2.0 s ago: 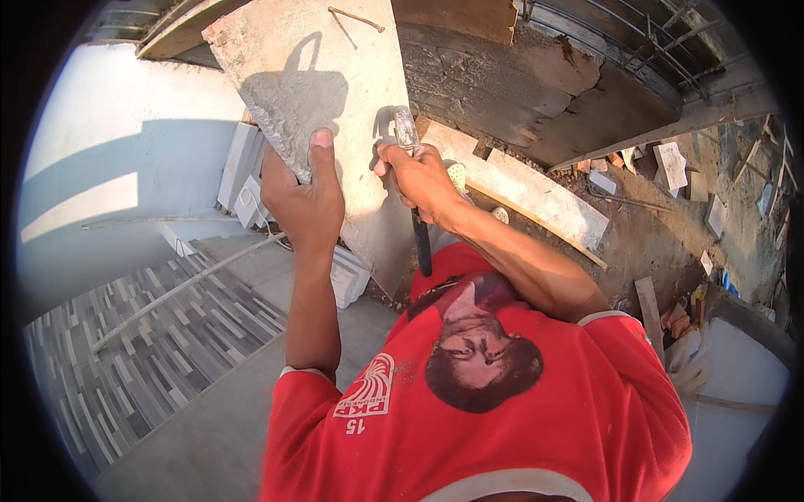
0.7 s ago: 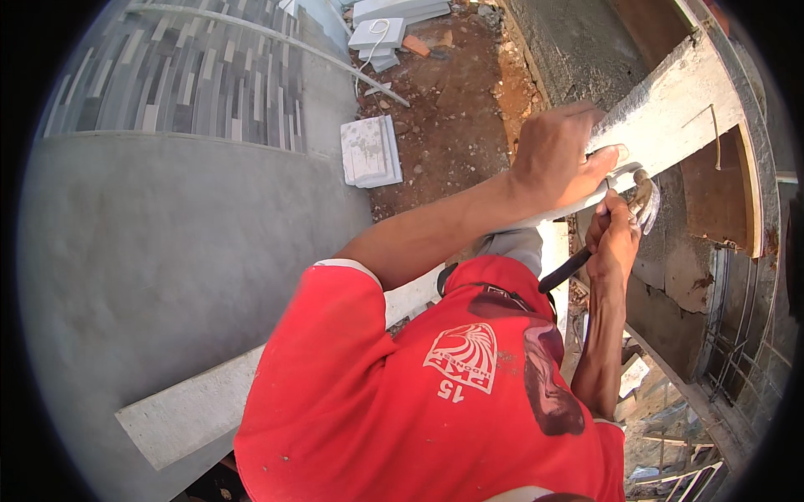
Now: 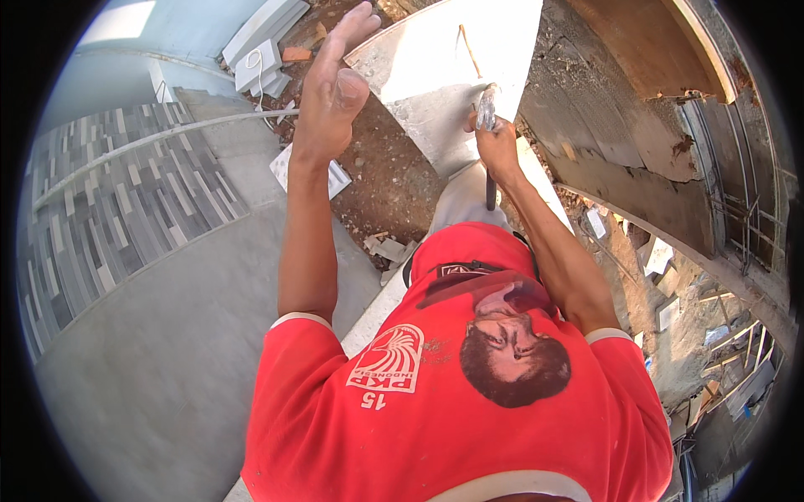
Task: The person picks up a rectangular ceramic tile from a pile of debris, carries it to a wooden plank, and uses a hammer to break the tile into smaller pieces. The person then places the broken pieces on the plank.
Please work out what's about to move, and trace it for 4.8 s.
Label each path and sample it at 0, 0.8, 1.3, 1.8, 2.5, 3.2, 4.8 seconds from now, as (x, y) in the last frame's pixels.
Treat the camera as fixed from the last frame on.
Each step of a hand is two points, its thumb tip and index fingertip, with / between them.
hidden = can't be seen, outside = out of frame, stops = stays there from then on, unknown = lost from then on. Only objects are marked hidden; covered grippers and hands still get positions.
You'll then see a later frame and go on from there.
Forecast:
claw hammer with black grip: (489, 151) (489, 153) (486, 155) (504, 162) (511, 202) (486, 132) (486, 130)
left hand: (381, 73)/(379, 12) (435, 43)/(404, 33) (440, 21)/(403, 13) (413, 21)/(380, 8) (409, 67)/(396, 64) (425, 59)/(414, 52) (418, 29)/(405, 27)
right hand: (477, 119)/(470, 128) (474, 122)/(468, 130) (470, 121)/(479, 117) (483, 142)/(490, 140) (506, 179)/(505, 182) (480, 116)/(479, 114) (497, 155)/(503, 146)

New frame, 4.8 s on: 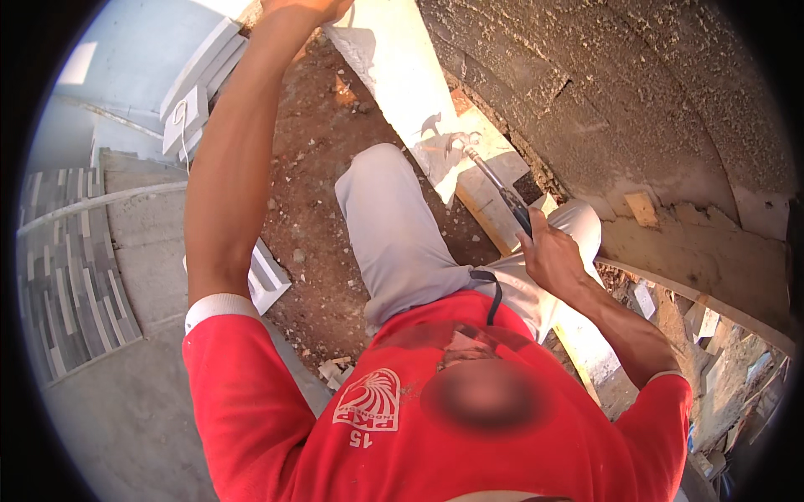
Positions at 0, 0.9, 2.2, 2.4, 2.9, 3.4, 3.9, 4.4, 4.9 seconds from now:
cement-stained rectangular board: (400, 75) (428, 70) (418, 61) (409, 55) (417, 51) (518, 49) (641, 67) (726, 93) (727, 142)
claw hammer with black grip: (499, 186) (535, 101) (532, 142) (529, 176) (491, 217) (517, 240) (517, 240) (517, 240) (505, 224)
right hand: (523, 236)/(531, 214) (543, 144)/(542, 134) (580, 192)/(548, 190) (539, 221)/(546, 194) (474, 218)/(491, 206) (496, 169)/(536, 148) (581, 154)/(578, 160) (725, 210)/(700, 208) (721, 233)/(725, 200)

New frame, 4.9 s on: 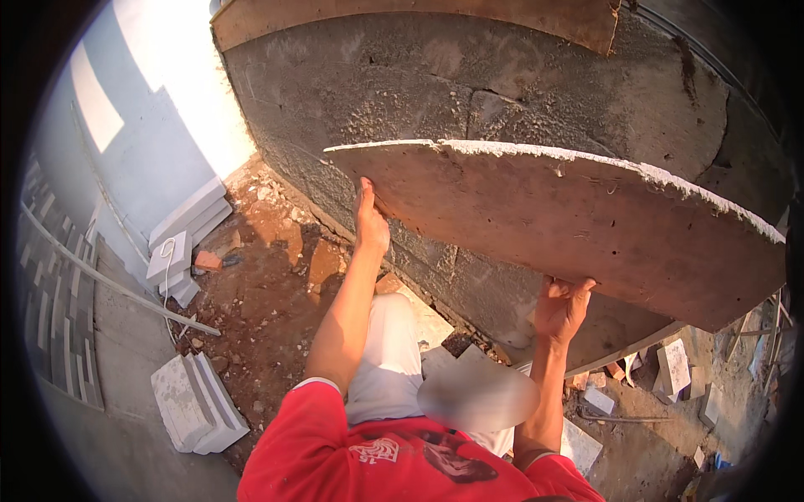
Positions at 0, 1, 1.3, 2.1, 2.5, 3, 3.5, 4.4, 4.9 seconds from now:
cement-stained rectangular board: (565, 226) (323, 251) (319, 241) (322, 243) (323, 244) (325, 248) (322, 249) (318, 253) (310, 256)
claw hammer with black grip: (433, 369) (431, 369) (416, 312) (399, 289) (406, 290) (437, 292) (416, 305) (415, 309) (428, 309)
left hand: (366, 182)/(363, 176) (264, 208)/(247, 206) (272, 198)/(259, 198) (269, 195)/(257, 196) (267, 194)/(254, 195) (263, 195)/(251, 197) (252, 200)/(240, 203) (243, 206)/(231, 210) (234, 210)/(222, 214)
right hand: (588, 289)/(583, 265) (427, 378)/(438, 373) (415, 321)/(412, 323) (396, 287)/(395, 299) (404, 289)/(399, 304) (435, 291)/(424, 300) (414, 298)/(410, 313) (412, 302)/(409, 314) (425, 305)/(421, 316)

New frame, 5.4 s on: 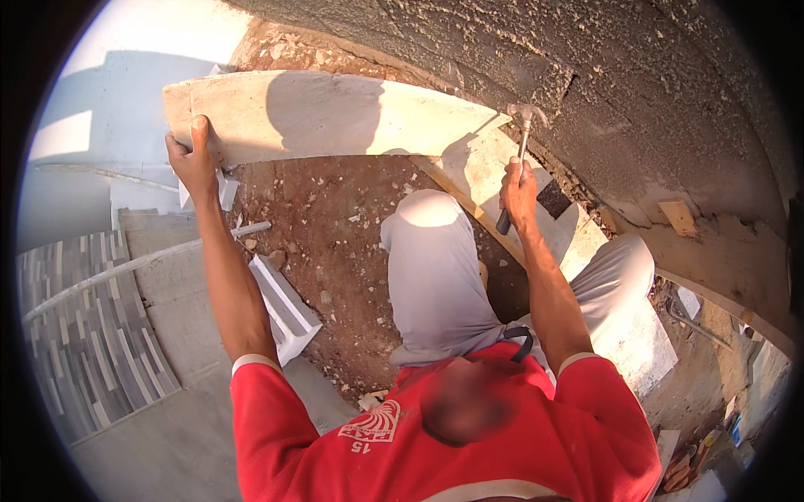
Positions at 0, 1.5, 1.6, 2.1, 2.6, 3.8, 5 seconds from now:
cement-stained rectangular board: (333, 117) (409, 71) (417, 74) (468, 44) (477, 12) hidden hidden
claw hammer with black grip: (518, 169) (537, 212) (534, 214) (539, 228) stops
left hand: (199, 115)/(194, 124) outside outside outside (325, 6)/(339, 12) unknown
right hand: (514, 156)/(509, 170) (537, 229)/(542, 217) (532, 223)/(539, 210) (515, 120)/(544, 106) (576, 95)/(580, 97) unknown

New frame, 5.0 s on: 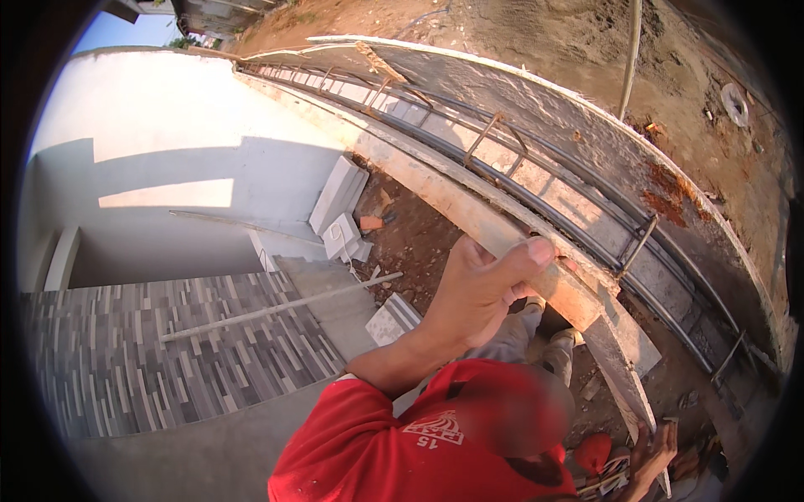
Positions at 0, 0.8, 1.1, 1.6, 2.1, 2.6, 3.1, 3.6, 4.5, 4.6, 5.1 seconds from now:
cement-stained rectangular board: (616, 358) (652, 375) (678, 357) (720, 379) (609, 361) (585, 309) (557, 286) (534, 305) (577, 312) stops
left hand: (540, 246)/(547, 237) (530, 212)/(541, 203) (539, 208)/(544, 190) (549, 199)/(552, 187) (400, 176)/(431, 162) (404, 163)/(416, 151) (398, 165)/(416, 151) (418, 190)/(417, 162) (400, 142)/(416, 131) (403, 142)/(418, 131) (405, 137)/(425, 131)
right hand: (644, 428)/(655, 432) (677, 480)/(690, 476) unknown

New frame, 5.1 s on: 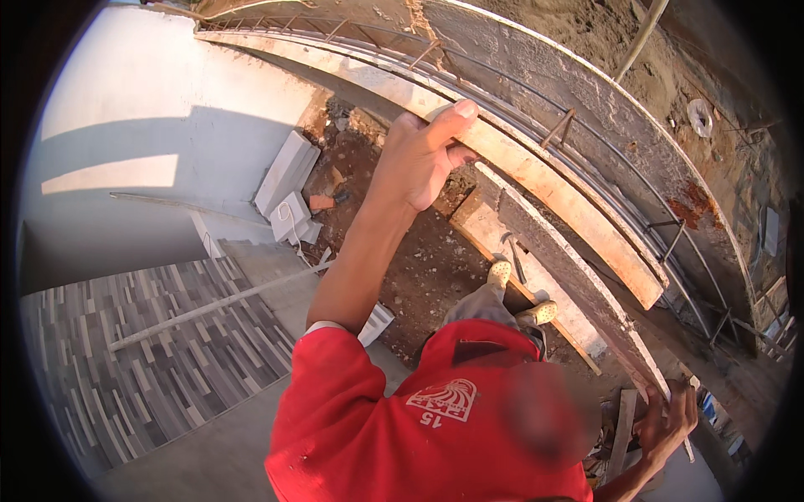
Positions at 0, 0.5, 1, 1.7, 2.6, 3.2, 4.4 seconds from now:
cement-stained rectangular board: (580, 289) (596, 299) (603, 301) (609, 254) (645, 274) (619, 252) (630, 286)
left hand: (463, 107)/(473, 106) (466, 92)/(477, 93) (419, 134)/(426, 136) (526, 182)/(552, 192) (530, 180)/(551, 186) (535, 183)/(563, 185) (559, 219)/(567, 205)
right hand: (660, 390)/(673, 384) (651, 401)/(665, 398) (648, 356)/(665, 350) (638, 286)/(655, 273) (645, 274)/(661, 271) (663, 289)/(680, 280) (640, 290)/(665, 274)

